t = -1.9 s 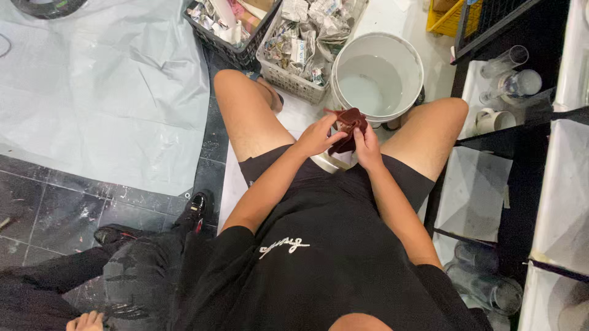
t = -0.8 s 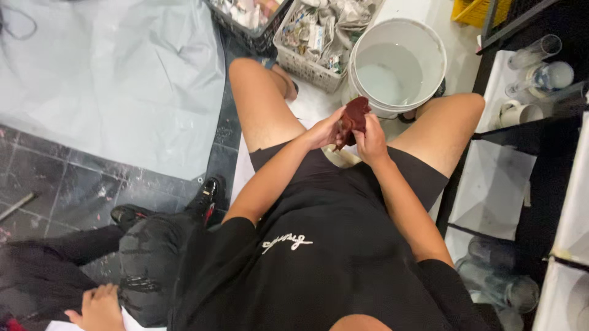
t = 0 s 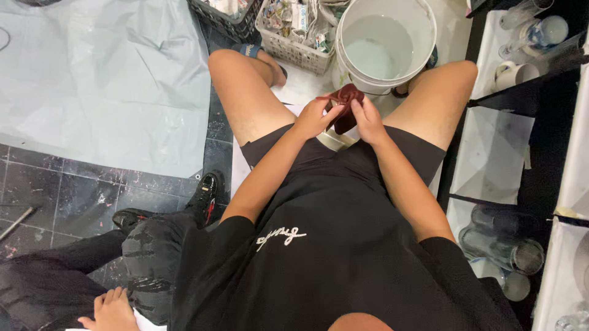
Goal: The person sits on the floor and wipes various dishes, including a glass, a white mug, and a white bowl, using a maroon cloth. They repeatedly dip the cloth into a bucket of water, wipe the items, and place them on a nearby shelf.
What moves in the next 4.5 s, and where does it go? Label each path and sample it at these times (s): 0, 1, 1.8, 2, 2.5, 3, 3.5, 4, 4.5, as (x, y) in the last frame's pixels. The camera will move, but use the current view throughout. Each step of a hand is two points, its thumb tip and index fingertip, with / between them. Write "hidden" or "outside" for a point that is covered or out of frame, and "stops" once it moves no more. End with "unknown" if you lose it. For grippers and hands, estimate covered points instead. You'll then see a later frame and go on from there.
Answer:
maroon cloth: (348, 103) (377, 90) (345, 107) (336, 106) (345, 110) (358, 122) (369, 116) (365, 112) (370, 103)
small glass cup: (335, 105) (343, 100) hidden hidden hidden (351, 123) (354, 121) (347, 122) (358, 109)
left hand: (340, 109)/(340, 97) (330, 98)/(342, 106) (337, 115)/(340, 98) (337, 110)/(341, 104) (342, 114)/(343, 111) (358, 133)/(357, 112) (360, 126)/(361, 108) (346, 112)/(353, 108) (363, 115)/(370, 101)
right hand: (354, 103)/(347, 97) (361, 125)/(362, 102) (367, 101)/(365, 79) (338, 116)/(351, 83) (348, 111)/(358, 95) (380, 113)/(361, 101) (380, 111)/(378, 100) (365, 122)/(375, 102) (387, 105)/(380, 97)

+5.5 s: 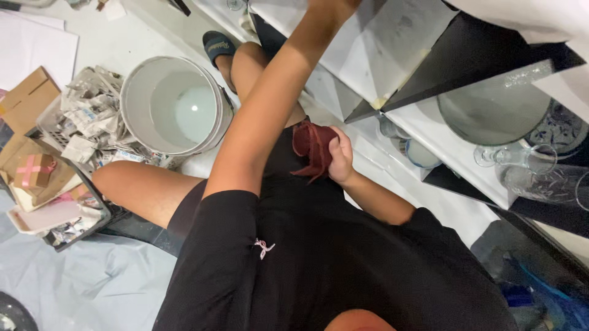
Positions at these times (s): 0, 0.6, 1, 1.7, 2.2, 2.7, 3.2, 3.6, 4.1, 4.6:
maroon cloth: (313, 147) (307, 170) (338, 195) (340, 187) (297, 171) (277, 172) (234, 132) (217, 201) (255, 181) (252, 167)
clear stemmed glass: (515, 156) (515, 156) (492, 159) (446, 164) (158, 132) (171, 159) (183, 183) (212, 193) (218, 189) (221, 182)
right hand: (335, 141)/(317, 133) (324, 162)/(308, 159) (364, 191)/(338, 185) (364, 180)/(340, 177) (305, 149)/(292, 157) (277, 152)/(269, 165) (243, 138)/(234, 118) (234, 206)/(210, 188) (252, 189)/(244, 178) (242, 153)/(240, 157)

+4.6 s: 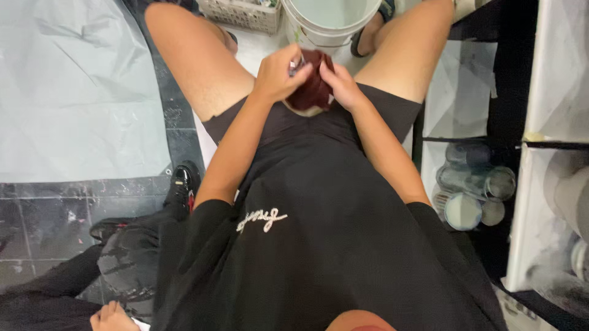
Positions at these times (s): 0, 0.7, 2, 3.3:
maroon cloth: (312, 83) (316, 60) (338, 69) (324, 55)
clear stemmed glass: (297, 67) (302, 54) stops
left hand: (310, 66)/(295, 60) (292, 36)/(297, 44) (321, 62)/(323, 47) (316, 70)/(307, 58)
right hand: (325, 65)/(313, 62) (314, 64)/(319, 38) (350, 26)/(321, 36) (334, 50)/(332, 42)

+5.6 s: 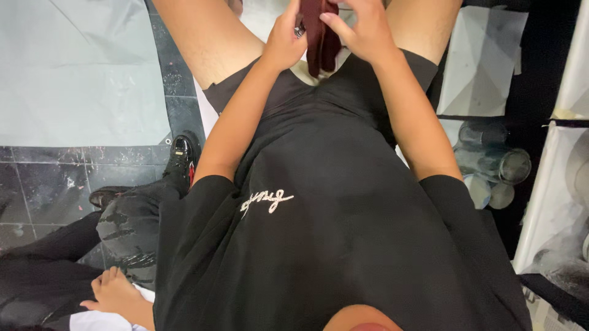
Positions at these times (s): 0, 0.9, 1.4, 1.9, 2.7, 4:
maroon cloth: hidden (330, 34) (355, 25) (354, 20) (358, 28) (344, 22)
clear stemmed glass: (301, 29) (325, 21) (326, 22) (330, 19) (328, 22) (317, 23)
left hand: (314, 25)/outside (319, 28)/(327, 9) (301, 11)/(309, 24) (315, 17)/(314, 17) (307, 11)/(309, 26) (323, 34)/(323, 11)

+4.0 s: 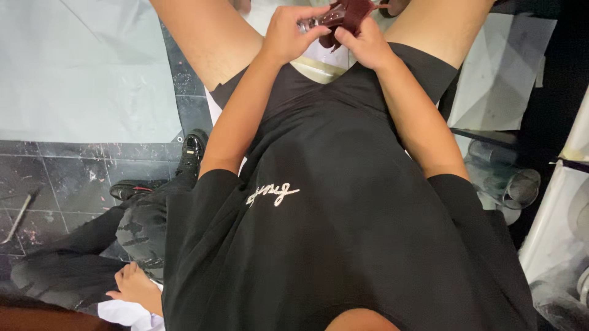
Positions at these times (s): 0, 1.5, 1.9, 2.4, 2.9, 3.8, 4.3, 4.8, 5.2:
maroon cloth: (350, 17) (320, 38) (330, 38) (319, 53) (312, 59) (466, 153) (459, 170) (467, 181) (449, 198)
clear stemmed glass: (322, 19) hidden hidden hidden hidden outside hidden hidden hidden
left hand: (327, 30)/(328, 6) (326, 36)/(326, 19) (331, 40)/(327, 26) (344, 59)/(353, 38) (325, 64)/(341, 48) outside unknown
right hand: (338, 34)/(335, 19) (339, 7)/(335, 3) (356, 7)/(349, 12) (343, 56)/(342, 37) (335, 42)/(331, 38) (492, 161)/(460, 151) (479, 177)/(456, 162) (487, 191)/(464, 175) (471, 210)/(449, 199)

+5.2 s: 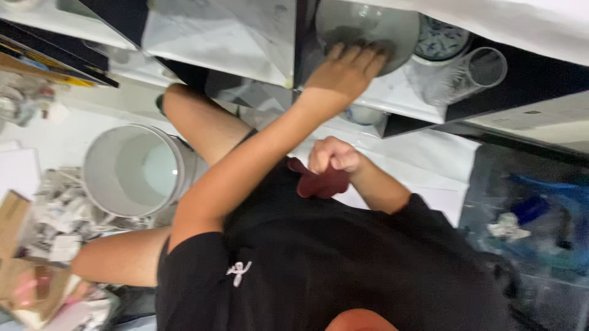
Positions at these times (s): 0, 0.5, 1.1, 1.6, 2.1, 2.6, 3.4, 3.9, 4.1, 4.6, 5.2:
maroon cloth: (319, 180) (325, 181) (313, 166) (224, 144) (226, 179) (208, 180) (208, 201) (96, 190) (156, 209) (167, 212) (152, 224)
white ceramic bowl: (366, 32) (370, 53) (204, 153) (170, 176) (171, 168) (157, 164) (174, 198) (180, 193) (177, 195) (163, 199) (165, 198)
left hand: (364, 78)/(381, 55) (356, 111)/(359, 105) (210, 189)/(206, 183) (155, 195)/(158, 184) (195, 193)/(189, 183) (178, 200)/(153, 197) (185, 217)/(187, 198) (182, 218)/(182, 202) (181, 221)/(179, 204) (170, 226)/(168, 210) (171, 227)/(166, 209)
right hand: (335, 166)/(327, 176) (336, 172)/(330, 180) (302, 146)/(300, 158) (206, 111)/(203, 132) (194, 124)/(186, 144) (182, 143)/(174, 158) (175, 173)/(163, 173) (133, 199)/(84, 177) (191, 215)/(158, 211) (193, 220)/(180, 216) (183, 235)/(151, 230)

